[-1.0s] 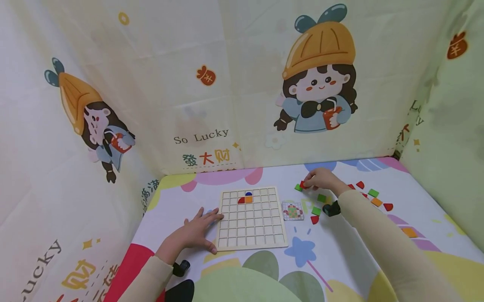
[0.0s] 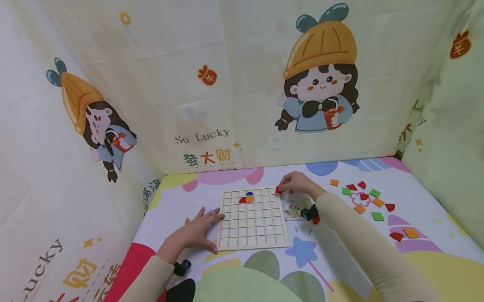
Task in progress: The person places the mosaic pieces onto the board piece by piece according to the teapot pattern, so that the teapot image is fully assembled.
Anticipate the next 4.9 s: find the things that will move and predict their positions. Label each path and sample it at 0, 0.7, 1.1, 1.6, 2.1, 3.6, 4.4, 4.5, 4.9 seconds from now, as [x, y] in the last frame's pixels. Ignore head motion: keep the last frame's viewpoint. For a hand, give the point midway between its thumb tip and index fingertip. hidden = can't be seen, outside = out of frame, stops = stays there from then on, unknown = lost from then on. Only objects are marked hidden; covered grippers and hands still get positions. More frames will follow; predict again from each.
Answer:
red quarter-circle mosaic piece: [278, 190] [261, 197] stops
green square mosaic piece: [300, 187] [300, 187] [300, 187] [300, 187] [300, 187] hidden [273, 189] [270, 190] [259, 193]
right hand: [281, 191] [262, 197] [258, 197] [258, 199] [269, 191] [295, 187] [273, 193] [269, 195] [257, 198]

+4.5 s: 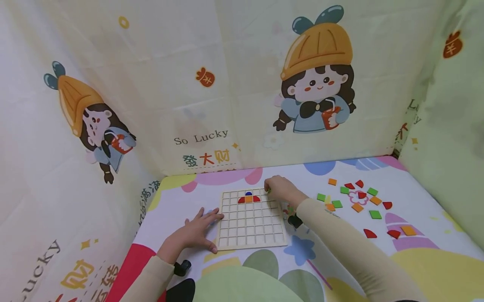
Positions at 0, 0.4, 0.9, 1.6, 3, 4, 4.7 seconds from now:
green square mosaic piece: [268, 190] [257, 193] [248, 199] [242, 204] stops
right hand: [268, 195] [255, 198] [247, 204] [242, 210] [240, 211] [274, 203] [301, 209]

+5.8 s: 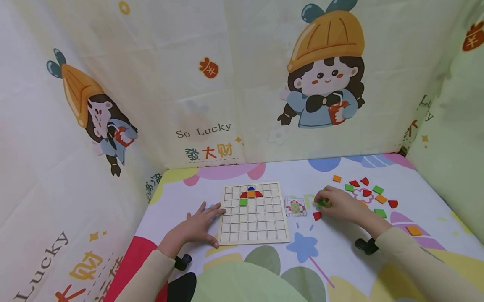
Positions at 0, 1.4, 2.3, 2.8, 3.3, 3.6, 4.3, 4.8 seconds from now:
green square mosaic piece: [321, 203] [269, 201] [256, 198] [254, 199] stops
right hand: [319, 208] [268, 201] [254, 203] [252, 203] [251, 205] [251, 205] [281, 194] [305, 195]

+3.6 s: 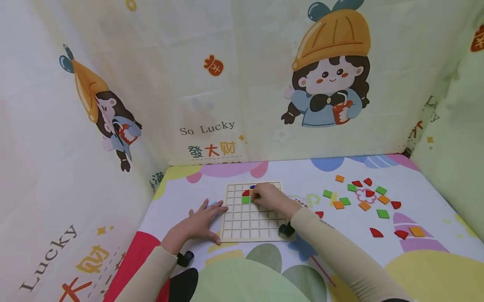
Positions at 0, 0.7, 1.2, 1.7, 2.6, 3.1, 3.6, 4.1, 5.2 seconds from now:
green square mosaic piece: [327, 194] [327, 194] [328, 194] [328, 194] [326, 194] [318, 194] [306, 192] [291, 191] [267, 197]
right hand: [253, 203] [283, 193] [307, 194] [330, 200] [327, 200] [319, 198] [306, 196] [291, 194] [266, 202]

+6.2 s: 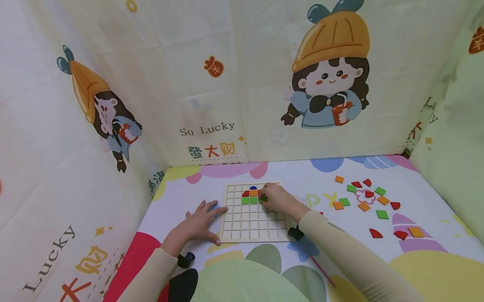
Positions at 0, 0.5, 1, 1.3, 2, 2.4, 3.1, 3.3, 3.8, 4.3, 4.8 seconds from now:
right hand: [262, 203] [261, 202] [263, 202] [271, 198] [297, 191] [309, 188] [341, 183] [348, 184] [345, 183] [351, 186] [355, 193]

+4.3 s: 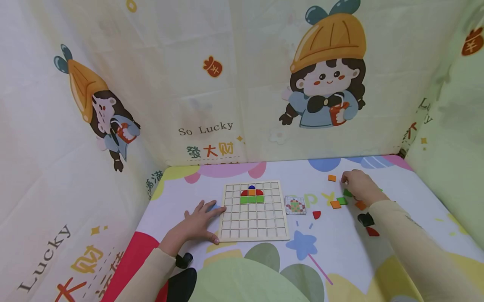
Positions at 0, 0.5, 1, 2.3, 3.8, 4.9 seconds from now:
red quarter-circle mosaic piece: hidden hidden [352, 188] [314, 179] [274, 191] [268, 199]
right hand: [348, 186] [353, 192] [353, 197] [314, 180] [273, 189] [267, 198]

